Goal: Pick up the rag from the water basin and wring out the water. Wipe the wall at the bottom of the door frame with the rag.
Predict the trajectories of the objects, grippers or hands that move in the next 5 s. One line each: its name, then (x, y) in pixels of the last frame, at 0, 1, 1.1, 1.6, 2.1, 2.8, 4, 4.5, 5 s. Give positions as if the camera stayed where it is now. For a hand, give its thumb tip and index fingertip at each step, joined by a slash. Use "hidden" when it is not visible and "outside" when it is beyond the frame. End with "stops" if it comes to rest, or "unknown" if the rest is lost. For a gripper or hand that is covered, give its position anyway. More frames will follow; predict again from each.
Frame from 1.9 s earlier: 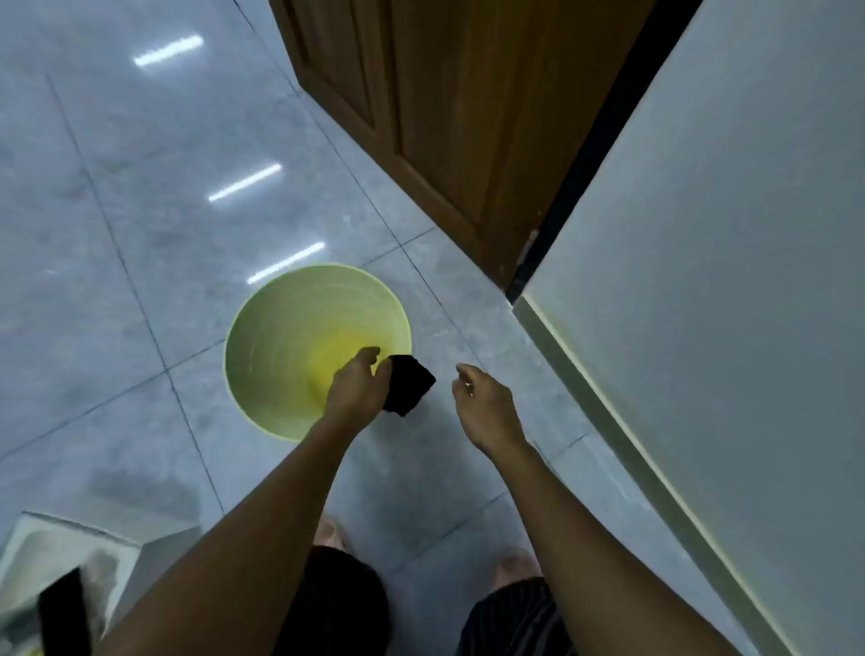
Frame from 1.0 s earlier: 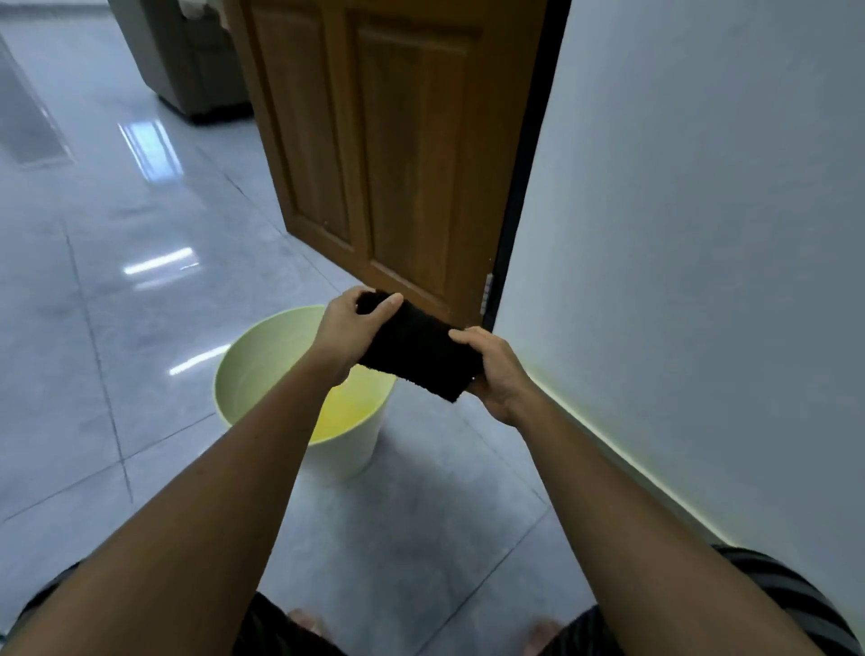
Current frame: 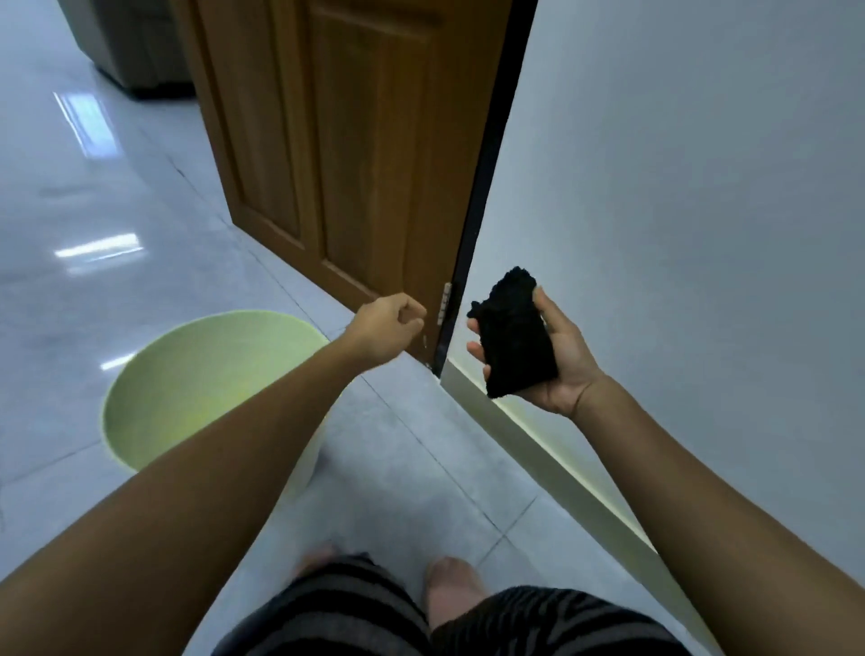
black rag: (514, 335) (463, 381) (466, 386) (458, 367) (472, 381) (482, 398) (491, 412) (491, 410) (500, 409)
left hand: (422, 315)/(424, 309) (435, 453)/(419, 416) (435, 453)/(419, 416) (436, 454)/(420, 417) (436, 455)/(421, 417) (436, 457)/(421, 419) (440, 456)/(431, 421) (465, 488)/(454, 441) (466, 489)/(453, 443)
right hand: (529, 287)/(475, 310) (451, 398)/(436, 381) (454, 405)/(440, 385) (448, 383)/(435, 366) (463, 393)/(465, 390) (472, 412)/(475, 410) (482, 430)/(480, 420) (479, 427)/(478, 417) (488, 427)/(487, 417)

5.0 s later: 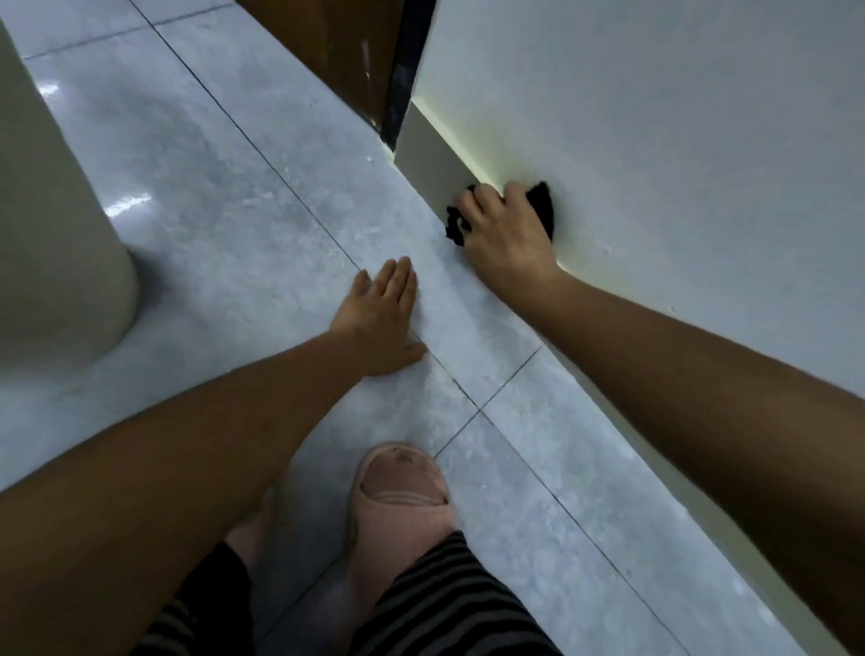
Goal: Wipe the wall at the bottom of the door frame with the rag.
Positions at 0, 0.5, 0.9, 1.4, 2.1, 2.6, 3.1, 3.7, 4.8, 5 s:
black rag: (501, 214) (546, 267) (538, 287) (543, 274) (577, 320) (650, 402) (642, 413) (622, 387) (735, 494) (676, 436)
left hand: (427, 343)/(411, 268) (436, 347)/(412, 267) (467, 352)/(455, 291) (474, 361)/(455, 293) (509, 410)/(502, 340) (504, 407)/(512, 352) (507, 422)/(509, 350) (557, 478)/(554, 402) (577, 503)/(590, 437) (576, 504)/(590, 437)
right hand: (475, 244)/(474, 228) (523, 292)/(518, 275) (509, 309)/(506, 290) (519, 297)/(515, 282) (549, 350)/(543, 335) (640, 437)/(627, 418) (628, 445)/(612, 420) (601, 415)/(591, 392) (727, 514)/(697, 475) (656, 469)/(638, 429)

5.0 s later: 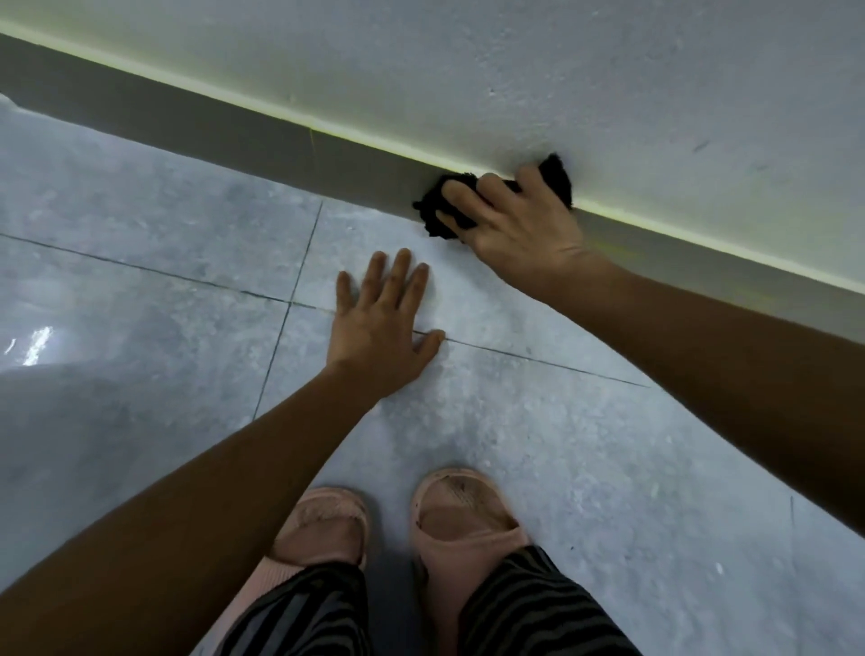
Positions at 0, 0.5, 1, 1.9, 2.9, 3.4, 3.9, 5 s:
black rag: (493, 197) (594, 220) (620, 246) (707, 263) (697, 248) (790, 295) (726, 278) (854, 308)
left hand: (441, 325)/(420, 256) (445, 327)/(423, 256) (484, 324)/(471, 259) (533, 353)/(535, 294) (571, 353)/(579, 298) (626, 370)/(633, 309) (626, 372)/(637, 314) (645, 372)/(646, 312)
right hand: (496, 241)/(460, 216) (597, 242)/(560, 226) (625, 270)/(604, 267) (707, 277)/(681, 276) (688, 257)/(655, 255) (786, 309)/(767, 313) (725, 296)/(705, 293) (846, 317)/(816, 321)

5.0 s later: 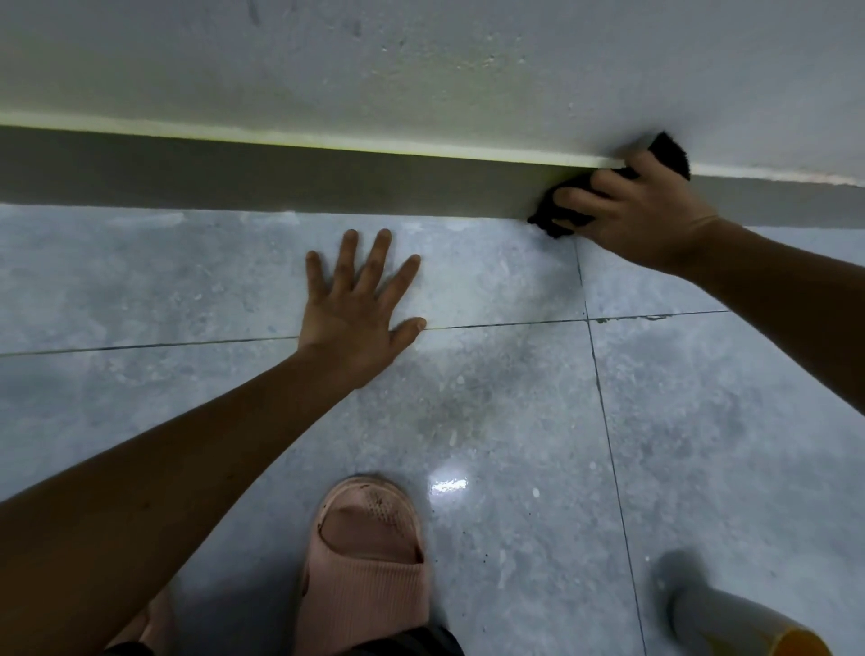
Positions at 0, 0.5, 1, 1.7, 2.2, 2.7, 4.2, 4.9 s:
black rag: (611, 187) (553, 178) (614, 211) (577, 216) (552, 218) (560, 221) (529, 244) (490, 260)
right hand: (603, 198)/(587, 210) (541, 190)/(518, 203) (619, 248)/(602, 200) unknown

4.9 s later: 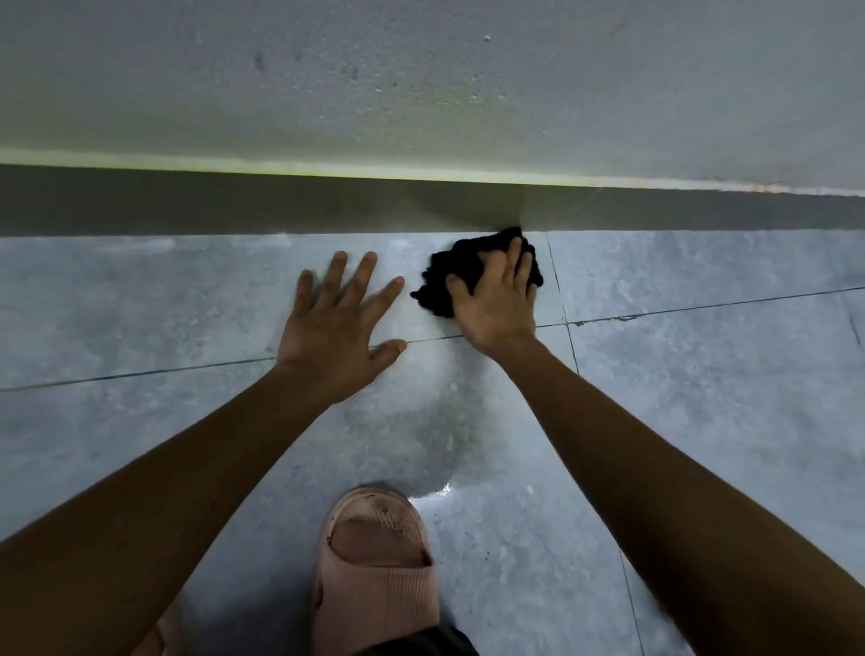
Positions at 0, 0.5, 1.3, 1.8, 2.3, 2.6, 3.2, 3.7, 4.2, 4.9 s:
black rag: (476, 272) (466, 272) (431, 288) (381, 292) (365, 287) (411, 291) (354, 298) (275, 308) (210, 292) (188, 284)
left hand: (405, 333)/(397, 266) (381, 337)/(359, 258) (266, 331)/(198, 254) (245, 339)/(182, 261) (246, 339)/(185, 266) (198, 337)/(128, 265) (165, 333)/(75, 267) (158, 340)/(74, 271) (126, 325)/(44, 257) outside
right hand: (453, 273)/(482, 252) (437, 264)/(495, 233) (402, 282)/(463, 251) (349, 288)/(415, 256) (328, 280)/(401, 252) (376, 290)/(443, 261) (321, 309)/(374, 255) (264, 328)/(272, 257) (147, 319)/(188, 245) (158, 323)/(140, 260)

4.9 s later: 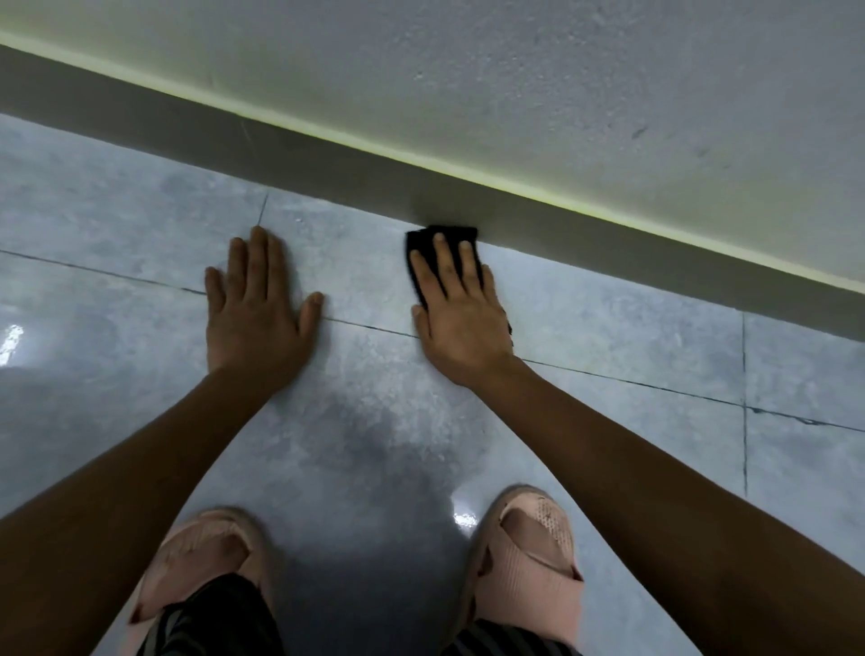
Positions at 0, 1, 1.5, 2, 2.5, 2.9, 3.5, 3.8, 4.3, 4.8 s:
black rag: (449, 277) (344, 237) (366, 241) (545, 262) (378, 241) (350, 241) (318, 233) (165, 191) (206, 200) (94, 217)
left hand: (318, 293)/(268, 235) (264, 284)/(196, 237) (255, 287)/(189, 243) (301, 269)/(256, 218) (280, 296)/(208, 241) (201, 296)/(126, 248) (93, 287)/(11, 243) (104, 286)/(25, 244) (18, 281)/outside outside
right hand: (419, 301)/(421, 249) (359, 270)/(316, 229) (347, 277)/(319, 229) (534, 298)/(509, 259) (387, 268)/(332, 234) (367, 263)/(315, 230) (300, 262)/(275, 228) (150, 219)/(101, 175) (188, 232)/(146, 188) (101, 250)/(15, 227)

